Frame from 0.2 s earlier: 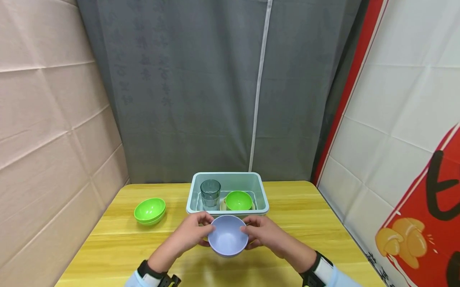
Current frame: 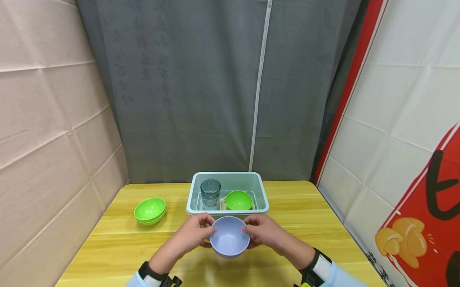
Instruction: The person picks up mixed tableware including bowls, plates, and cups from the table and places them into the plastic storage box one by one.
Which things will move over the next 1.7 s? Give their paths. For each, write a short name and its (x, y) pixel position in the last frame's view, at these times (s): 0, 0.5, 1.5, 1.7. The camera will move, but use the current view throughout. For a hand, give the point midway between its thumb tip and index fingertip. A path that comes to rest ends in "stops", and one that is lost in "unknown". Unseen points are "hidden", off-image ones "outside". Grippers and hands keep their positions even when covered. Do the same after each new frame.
lavender plastic bowl: (229, 236) (233, 236) (244, 192) (243, 191)
left hand: (216, 232) (217, 229) (195, 238) (193, 239)
right hand: (240, 232) (242, 229) (249, 188) (247, 185)

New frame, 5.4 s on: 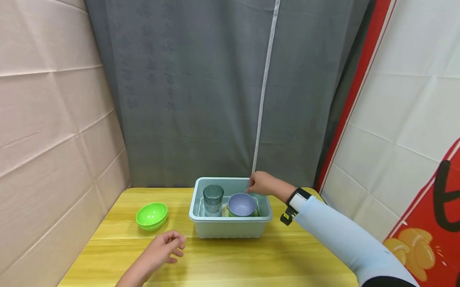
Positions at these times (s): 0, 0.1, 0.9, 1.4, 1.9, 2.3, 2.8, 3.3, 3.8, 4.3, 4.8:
left hand: (183, 242) (183, 241) (180, 235) (181, 237) (173, 233) (146, 213) (134, 212) (133, 217) (133, 215) (131, 210) (126, 208)
right hand: (250, 194) (254, 194) (286, 220) (282, 230) (281, 232) (282, 234) (283, 237) (283, 239) (284, 240) (284, 241) (289, 236)

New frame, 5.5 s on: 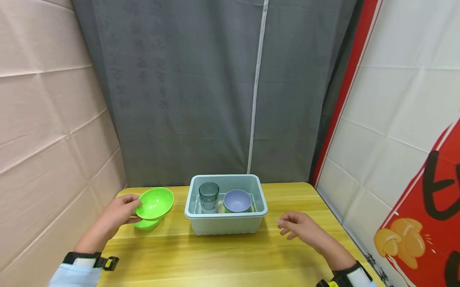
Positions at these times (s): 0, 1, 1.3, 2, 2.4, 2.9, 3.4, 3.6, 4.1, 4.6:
green plastic bowl: (155, 203) (201, 220) (216, 227) (228, 231) (228, 232) (230, 230) (242, 206) (246, 198) (242, 185) (239, 188)
left hand: (139, 204) (190, 217) (204, 223) (215, 228) (215, 229) (213, 227) (184, 225) (172, 227) (163, 237) (160, 239)
right hand: (279, 225) (252, 228) (243, 225) (238, 230) (238, 229) (241, 225) (252, 204) (255, 197) (250, 183) (243, 183)

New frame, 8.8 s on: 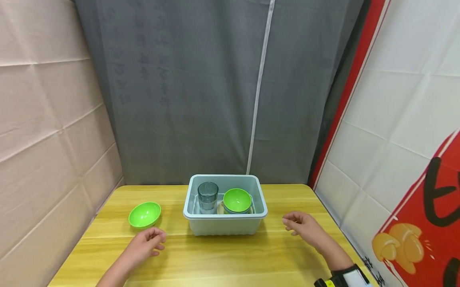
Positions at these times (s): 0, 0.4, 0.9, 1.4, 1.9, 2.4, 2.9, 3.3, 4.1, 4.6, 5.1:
green plastic bowl: (144, 215) (144, 215) (144, 215) (144, 215) (145, 216) (142, 220) (146, 218) (161, 220) (198, 231) (219, 238) (226, 235)
left hand: (163, 237) (161, 234) (135, 216) (126, 216) (126, 219) (123, 221) (130, 216) (145, 216) (185, 225) (205, 230) (210, 231)
right hand: (283, 222) (280, 225) (280, 229) (280, 232) (279, 233) (283, 231) (285, 223) (282, 220) (256, 224) (242, 231) (238, 230)

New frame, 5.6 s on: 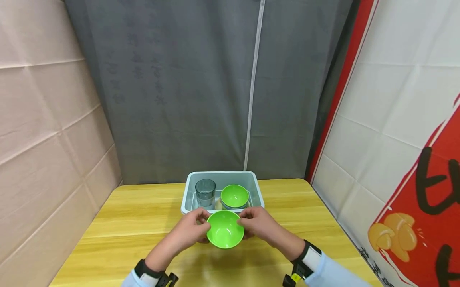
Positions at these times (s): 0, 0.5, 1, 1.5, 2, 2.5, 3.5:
green plastic bowl: (225, 229) (225, 229) (233, 225) (239, 207) (239, 188) (236, 189) (235, 194)
left hand: (210, 226) (208, 224) (166, 213) (149, 219) (150, 225) (149, 227) (153, 228)
right hand: (236, 225) (236, 224) (243, 220) (249, 202) (246, 183) (242, 182) (242, 186)

